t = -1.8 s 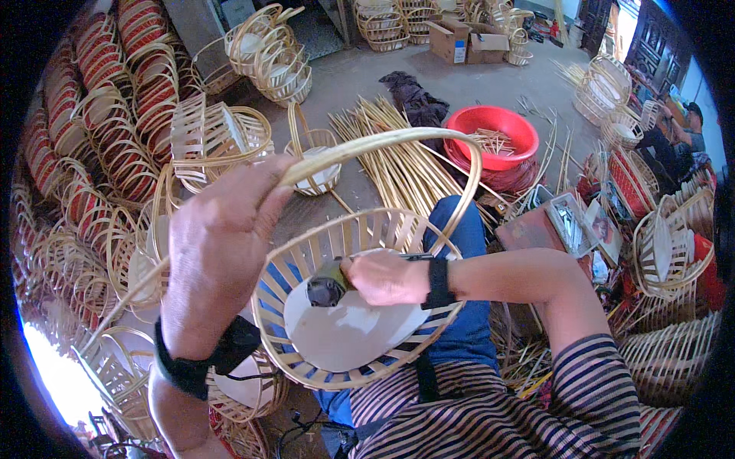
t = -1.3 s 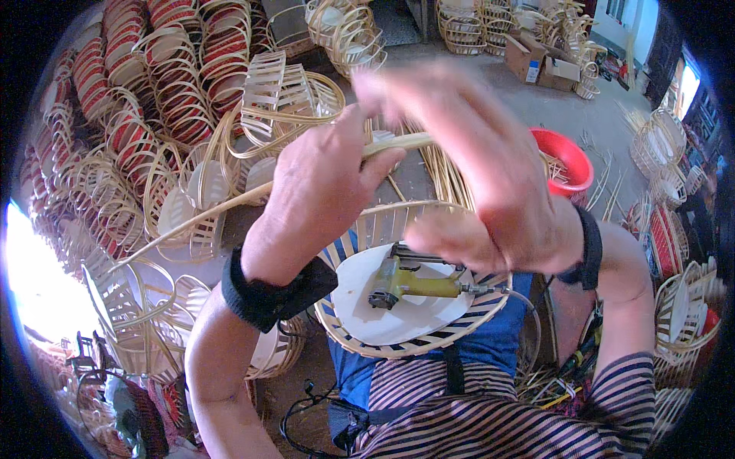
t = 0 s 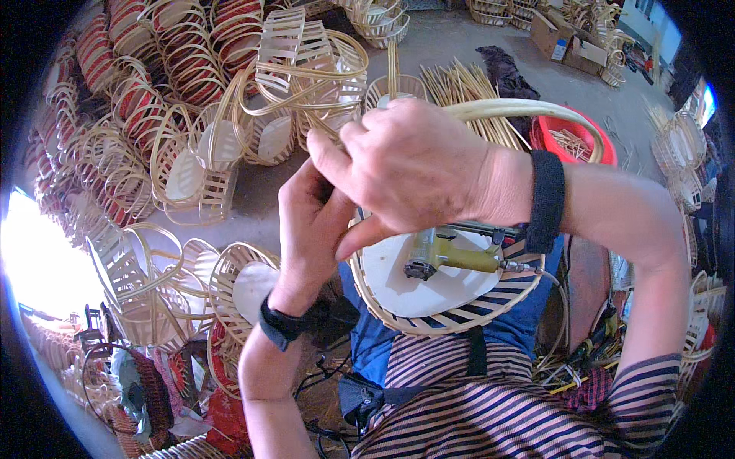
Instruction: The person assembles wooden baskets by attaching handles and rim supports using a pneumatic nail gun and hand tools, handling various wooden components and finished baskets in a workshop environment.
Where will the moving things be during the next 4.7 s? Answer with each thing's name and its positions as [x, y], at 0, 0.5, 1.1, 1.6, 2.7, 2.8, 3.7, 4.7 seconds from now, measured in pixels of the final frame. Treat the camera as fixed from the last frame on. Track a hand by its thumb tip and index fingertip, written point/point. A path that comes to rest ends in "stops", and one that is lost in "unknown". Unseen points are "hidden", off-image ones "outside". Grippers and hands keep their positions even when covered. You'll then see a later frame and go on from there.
wooden slat basket with arched handle: [442, 266] [443, 258] [445, 256] [452, 248] [466, 243] [467, 242] [457, 263] [407, 208]
olive nail gun with silver magazine: [446, 252] [446, 252] [446, 252] [435, 245] [573, 171] [575, 173] [502, 233] [584, 282]
left hand: [370, 162]/[367, 154] [393, 228]/[377, 226] [366, 202]/[373, 190] [407, 194]/[401, 197] [436, 168]/[422, 178] [435, 168]/[422, 177] [442, 156]/[430, 153] [362, 175]/[349, 182]
right hand: [365, 225]/[344, 131] [405, 176]/[418, 135] [387, 164]/[381, 119] [455, 257]/[454, 231] [556, 202]/[554, 172] [557, 201]/[556, 170] [505, 263]/[504, 190] [599, 271]/[594, 270]

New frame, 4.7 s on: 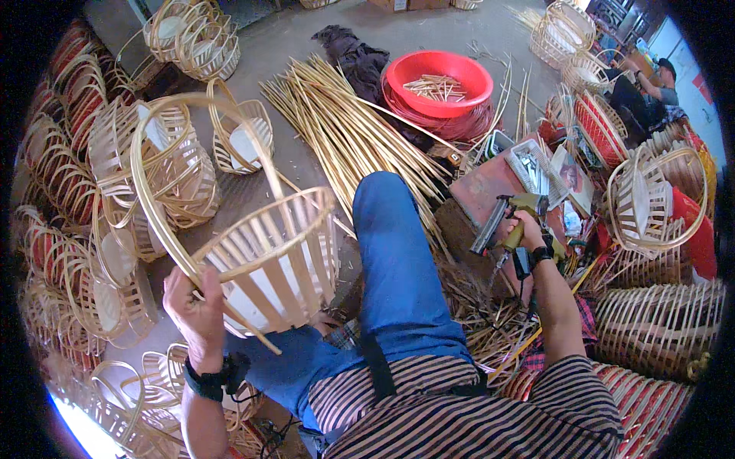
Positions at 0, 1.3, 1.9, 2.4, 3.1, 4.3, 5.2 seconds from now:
wooden slat basket with arched handle: [270, 264] [270, 327] [276, 319] [296, 278] [313, 276] [312, 265] [318, 260]
olive nail gun with black magazine: [551, 243] [551, 243] [551, 243] [551, 243] [551, 243] [553, 241] [485, 247]
long bamboo strip: hidden hidden [426, 228] [402, 248] [239, 227] [247, 233] [279, 240]
left hand: [213, 262]/[211, 269] [192, 330]/[210, 338] [204, 321]/[184, 300] [255, 249]/[204, 223] [274, 233]/[262, 206] [315, 276]/[280, 212] [332, 261]/[299, 200]
right hand: [524, 198]/[517, 199] [409, 246]/[415, 235] [443, 234]/[442, 239] [419, 264]/[419, 274] [336, 312]/[344, 303] [526, 228]/[534, 232] [491, 271]/[483, 259]

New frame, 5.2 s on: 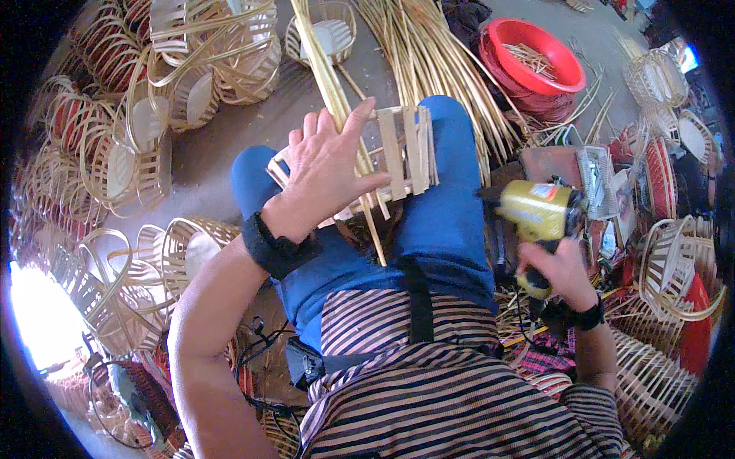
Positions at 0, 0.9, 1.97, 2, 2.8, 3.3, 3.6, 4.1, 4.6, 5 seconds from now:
wooden slat basket with arched handle: [373, 161] [375, 160] [377, 157] [377, 158] [375, 187] [371, 191] [367, 191] [343, 173] [332, 170] [377, 100]
olive nail gun with black magazine: [535, 218] [449, 224] [432, 230] [431, 230] [443, 170] [446, 186] [445, 185] [588, 215] [587, 240] [593, 255]
long bamboo strip: [339, 126] [349, 122] [365, 118] [365, 118] [368, 103] [372, 99] [372, 102] [270, 103] [218, 62] [236, 44]
left hand: [386, 168]/[377, 93] [392, 155]/[369, 76] [356, 84]/[340, 42] [356, 83]/[340, 42] [359, 71]/[389, 91] [363, 72]/[394, 90] [365, 74]/[396, 92] [243, 32]/outside [237, 21]/[236, 12] [273, 40]/[298, 4]
right hand: [534, 243]/[529, 229] [472, 249]/[464, 222] [457, 261]/[450, 231] [456, 261]/[448, 230] [469, 200]/[461, 169] [458, 216]/[452, 182] [457, 217]/[451, 184] [570, 230]/[583, 216] [570, 240]/[589, 236] [558, 198]/[569, 198]

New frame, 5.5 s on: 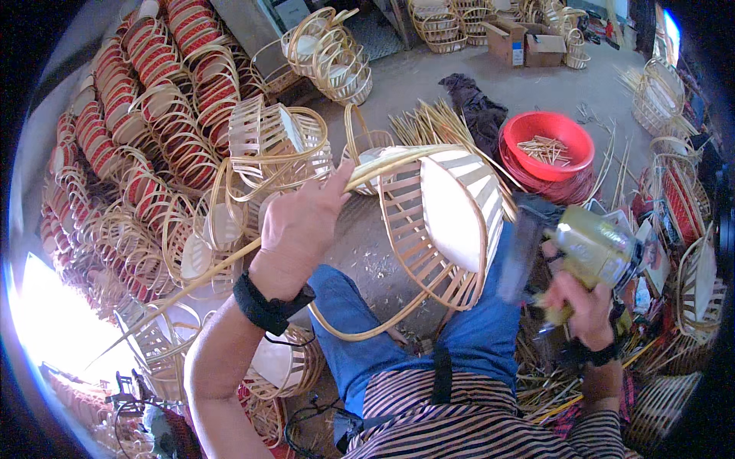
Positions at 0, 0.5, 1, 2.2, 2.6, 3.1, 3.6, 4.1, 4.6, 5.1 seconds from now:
wooden slat basket with arched handle: [439, 225] [458, 200] [456, 201] [427, 268] [427, 275] [425, 275] [432, 270] [388, 277] [396, 280] [393, 281]
olive nail gun with silver magazine: [574, 252] [458, 252] [458, 246] [591, 261] [591, 261] [591, 261] [591, 261] [591, 261] [591, 261] [586, 287]
long bamboo strip: [287, 227] [297, 235] [294, 236] [330, 106] [346, 173] [346, 195] [332, 190] [312, 194] [339, 208] [330, 212]
left hand: [344, 187]/[353, 154] [371, 195]/[369, 163] [364, 193]/[354, 164] [434, 172]/[433, 152] [345, 175]/[330, 159] [365, 195]/[361, 153] [316, 215]/[312, 192] [281, 218]/[274, 203] [323, 222]/[328, 186] [324, 219]/[331, 186]
right hand: [564, 263]/[559, 264] [444, 273]/[436, 245] [441, 268]/[434, 243] [486, 185]/[482, 157] [425, 182]/[434, 177] [439, 189]/[445, 179] [428, 170]/[452, 153] [427, 167]/[440, 156] [508, 199]/[523, 171] [593, 281]/[606, 273]

